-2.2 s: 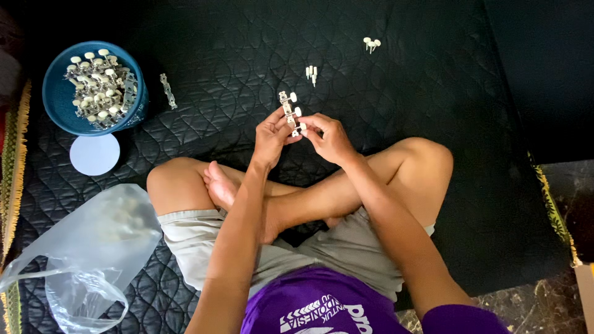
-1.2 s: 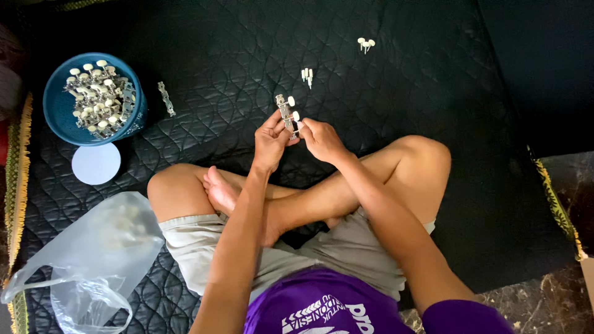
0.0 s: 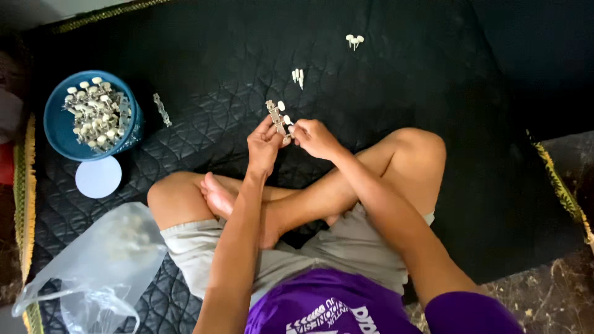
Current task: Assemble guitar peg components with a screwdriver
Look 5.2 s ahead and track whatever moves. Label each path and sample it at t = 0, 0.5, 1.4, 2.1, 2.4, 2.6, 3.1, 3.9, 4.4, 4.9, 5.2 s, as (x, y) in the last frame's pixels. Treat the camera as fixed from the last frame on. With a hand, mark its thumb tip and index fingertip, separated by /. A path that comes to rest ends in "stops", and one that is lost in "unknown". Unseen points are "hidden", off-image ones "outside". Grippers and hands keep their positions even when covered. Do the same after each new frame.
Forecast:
metal three-peg guitar tuner assembly: (279, 121) (274, 115) (296, 116) (295, 142) (292, 137) (291, 140) (288, 141) (275, 132) stops
left hand: (285, 131)/(277, 113) (283, 125)/(272, 113) (287, 131)/(294, 130) (300, 135)/(301, 138) (296, 132)/(297, 132) (294, 129)/(298, 133) (292, 129)/(297, 135) (273, 118)/(281, 122) (276, 112)/(281, 115) (277, 115)/(280, 115) (273, 117)/(275, 116)
right hand: (294, 130)/(293, 136) (293, 126)/(291, 126) (310, 102)/(301, 99) (296, 116)/(293, 116) (295, 120)/(292, 114) (296, 120)/(291, 117) (294, 121)/(290, 124) (312, 81)/(308, 66) (305, 78)/(297, 64) (302, 81)/(301, 67) (303, 80)/(306, 71)

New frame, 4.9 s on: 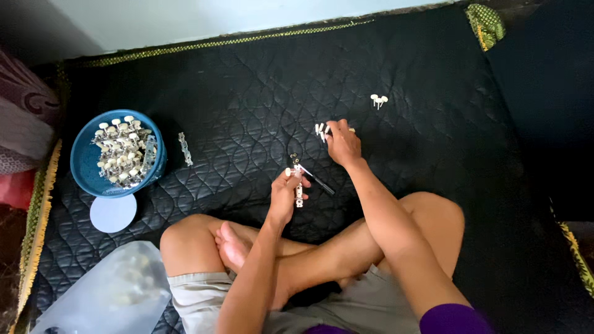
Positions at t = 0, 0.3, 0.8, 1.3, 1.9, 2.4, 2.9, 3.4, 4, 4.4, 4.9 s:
metal three-peg guitar tuner assembly: (298, 186) (295, 184) (295, 179) (293, 183) (303, 185) (304, 189) (304, 191) (305, 192) (306, 191) (307, 189) (310, 197)
small white tuner post: (327, 129) (329, 132) (335, 142) (330, 154) (312, 178) (312, 181) (312, 182) (313, 182) (313, 182) hidden hidden
left hand: (300, 173)/(303, 172) (296, 173)/(298, 172) (292, 170)/(295, 168) (291, 175)/(292, 173) (308, 183)/(308, 179) (311, 186)/(309, 184) (311, 186)/(309, 185) (314, 186)/(312, 183) (311, 188)/(312, 192) (311, 187)/(313, 187) (314, 193)/(316, 191)
right hand: (327, 138)/(327, 125) (328, 138)/(331, 130) (337, 146)/(338, 139) (331, 156)/(332, 148) (313, 182)/(311, 173) (314, 183)/(312, 177) (315, 184)/(311, 179) (312, 184)/(312, 177) (312, 185)/(310, 179) (312, 180)/(309, 177) (312, 184)/(307, 186)

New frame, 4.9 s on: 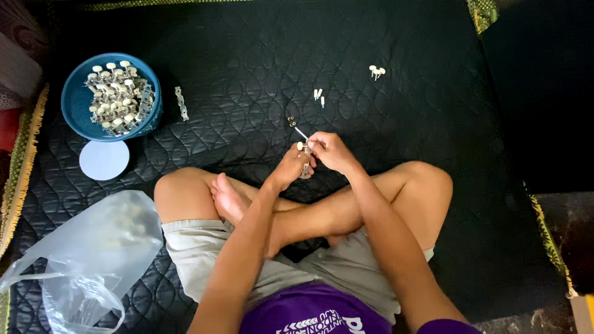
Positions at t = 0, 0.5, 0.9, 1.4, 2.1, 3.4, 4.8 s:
metal three-peg guitar tuner assembly: (305, 159) (296, 151) (282, 142) (285, 140) (291, 141) (289, 142) (293, 146)
small dark metal gear: (293, 123) (293, 123) (293, 123) (292, 121) (297, 124) (289, 135) (290, 137)
left hand: (309, 155)/(311, 153) (296, 149)/(303, 154) (284, 139)/(289, 142) (286, 138)/(291, 139) (292, 138)/(298, 142) (289, 141)/(292, 142) (294, 139)/(299, 146)
right hand: (308, 145)/(303, 147) (313, 135)/(308, 129) (302, 121)/(297, 119) (294, 117)/(289, 117) (301, 128)/(298, 123) (291, 138)/(289, 135) (291, 137)/(291, 135)

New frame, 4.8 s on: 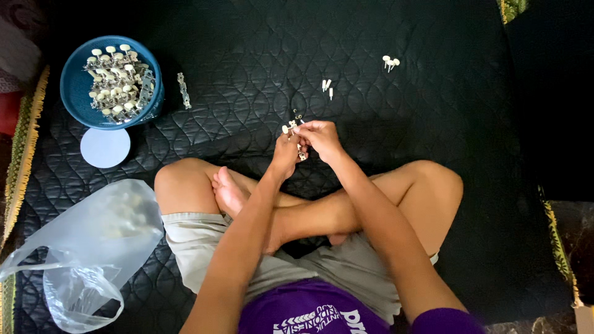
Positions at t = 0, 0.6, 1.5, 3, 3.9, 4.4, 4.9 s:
black-handled screwdriver: (312, 133) (312, 133) (325, 112) (312, 124) stops
left hand: (299, 132)/(304, 140) (299, 136)/(304, 139) (294, 136)/(298, 136) (291, 133)/(296, 136) (290, 133)/(293, 134) (290, 133)/(295, 137) (290, 134)/(297, 140)
right hand: (296, 130)/(296, 128) (322, 122)/(320, 120) (331, 119)/(322, 110) (315, 129)/(311, 125) (313, 132)/(309, 130) (312, 131)/(305, 133) (308, 133)/(306, 140)

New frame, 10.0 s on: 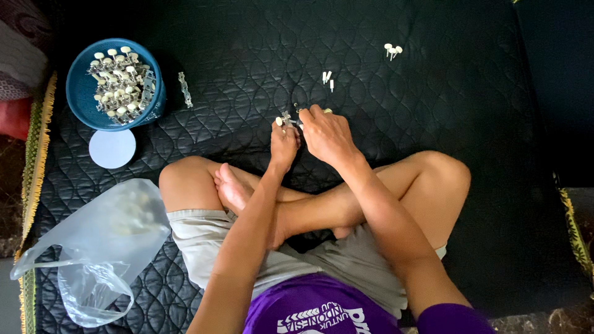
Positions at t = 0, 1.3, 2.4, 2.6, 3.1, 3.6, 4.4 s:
metal three-peg guitar tuner assembly: (288, 126) (282, 125) (274, 124) stops
black-handled screwdriver: (308, 121) (310, 127) (302, 134) stops
left hand: (289, 127)/(292, 127) (287, 126)/(290, 118) (274, 127)/(277, 118) (278, 126)/(282, 118) (277, 124)/(273, 117) stops
right hand: (306, 126)/(306, 123) (304, 130)/(307, 126) (297, 138)/(304, 138) (300, 136)/(306, 135) (301, 137)/(299, 131) (299, 138)/(300, 137) (298, 133)/(300, 129)

